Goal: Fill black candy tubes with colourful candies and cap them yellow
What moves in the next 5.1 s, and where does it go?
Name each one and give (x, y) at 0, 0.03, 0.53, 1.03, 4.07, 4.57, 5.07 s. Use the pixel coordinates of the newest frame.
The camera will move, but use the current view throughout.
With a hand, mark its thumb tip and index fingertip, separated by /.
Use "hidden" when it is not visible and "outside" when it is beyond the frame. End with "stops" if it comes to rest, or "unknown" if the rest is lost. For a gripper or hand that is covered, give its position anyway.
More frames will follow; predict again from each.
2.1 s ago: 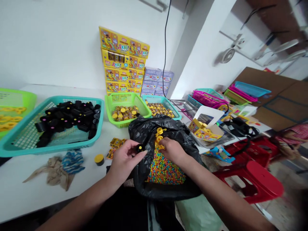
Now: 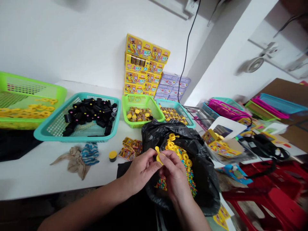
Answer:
black candy tube: hidden hidden (154, 162) hidden (109, 154) stops
yellow tube cap: (159, 158) (159, 157) (157, 159) (157, 166) (109, 150) stops
left hand: (163, 162)/(159, 163) (163, 160)/(159, 164) (156, 154)/(152, 162) (156, 157)/(151, 168) (81, 116)/(79, 114) (80, 120)/(77, 117) (156, 160)/(151, 159)
right hand: (161, 155)/(161, 156) (161, 155)/(161, 156) (158, 162)/(156, 152) (155, 171)/(155, 165) unknown

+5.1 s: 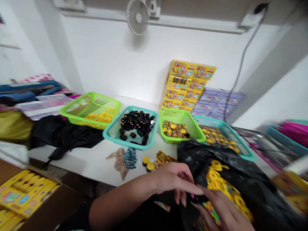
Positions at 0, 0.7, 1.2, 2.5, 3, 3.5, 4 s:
black candy tube: (194, 197) (208, 203) (218, 207) (177, 182) (202, 196) (199, 195) (205, 201)
yellow tube cap: hidden hidden hidden (219, 185) (213, 200) (209, 197) (212, 196)
left hand: (202, 190)/(194, 186) (196, 183)/(187, 189) (220, 224)/(216, 201) (188, 193)/(179, 183) (223, 221)/(209, 203) (222, 216)/(204, 202) (218, 193)/(208, 200)
right hand: (197, 204)/(193, 188) (214, 206)/(207, 202) (216, 218)/(217, 204) (216, 187)/(227, 194) (216, 200)/(219, 205) (209, 191)/(209, 196) (213, 189)/(213, 193)

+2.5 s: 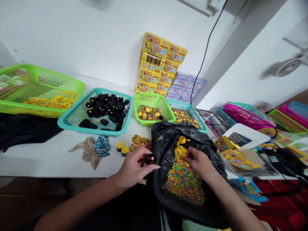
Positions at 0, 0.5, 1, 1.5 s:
black candy tube: (150, 159) (170, 166) (168, 165) (171, 169)
yellow tube cap: (183, 155) (177, 166) (175, 165) (177, 163)
left hand: (159, 166)/(151, 160) (183, 179)/(174, 170) (183, 176)/(171, 169) (181, 160)/(173, 168)
right hand: (181, 157)/(188, 160) (179, 166)/(181, 169) (175, 160)/(175, 164) (178, 159)/(178, 162)

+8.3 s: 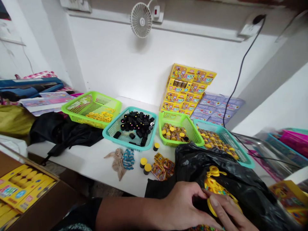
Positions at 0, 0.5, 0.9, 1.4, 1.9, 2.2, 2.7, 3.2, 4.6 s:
black candy tube: (201, 204) (200, 208) (199, 205) (208, 211) (205, 213) (205, 213) (203, 209) (209, 203) (223, 227)
yellow tube cap: hidden hidden hidden (215, 217) (214, 218) (212, 218) (216, 212) (221, 207) (223, 212)
left hand: outside/(213, 205) outside/(208, 210) outside/(211, 209) outside/(218, 225) outside/(212, 223) outside/(208, 223) (220, 226)/(207, 217) (226, 217)/(215, 204) (225, 204)/(218, 217)

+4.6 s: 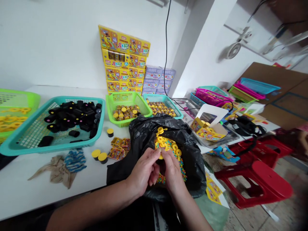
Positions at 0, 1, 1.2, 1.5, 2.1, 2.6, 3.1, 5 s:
black candy tube: (161, 164) (158, 160) (160, 163) (159, 163) (158, 159) (158, 160) (154, 157) hidden
yellow tube cap: (161, 155) (158, 150) (160, 152) (158, 154) (160, 151) (161, 152) (157, 152) (150, 158)
left hand: (160, 149)/(159, 160) (159, 148)/(157, 156) (162, 151)/(160, 159) (160, 152)/(156, 160) (156, 144)/(161, 163) (158, 152)/(160, 162) (161, 155)/(159, 160) (147, 153)/(150, 151)
right hand: (163, 148)/(158, 153) (160, 149)/(158, 157) (162, 150)/(159, 156) (160, 152)/(159, 151) (164, 150)/(162, 154) (165, 151)/(162, 154) (164, 154)/(161, 151) (153, 152)/(149, 151)

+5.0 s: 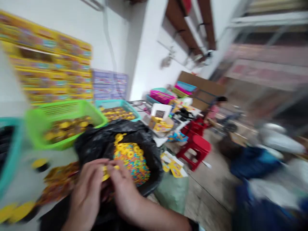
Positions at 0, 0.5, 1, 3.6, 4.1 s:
yellow tube cap: (105, 173) (114, 171) (120, 168) (31, 211) (21, 217)

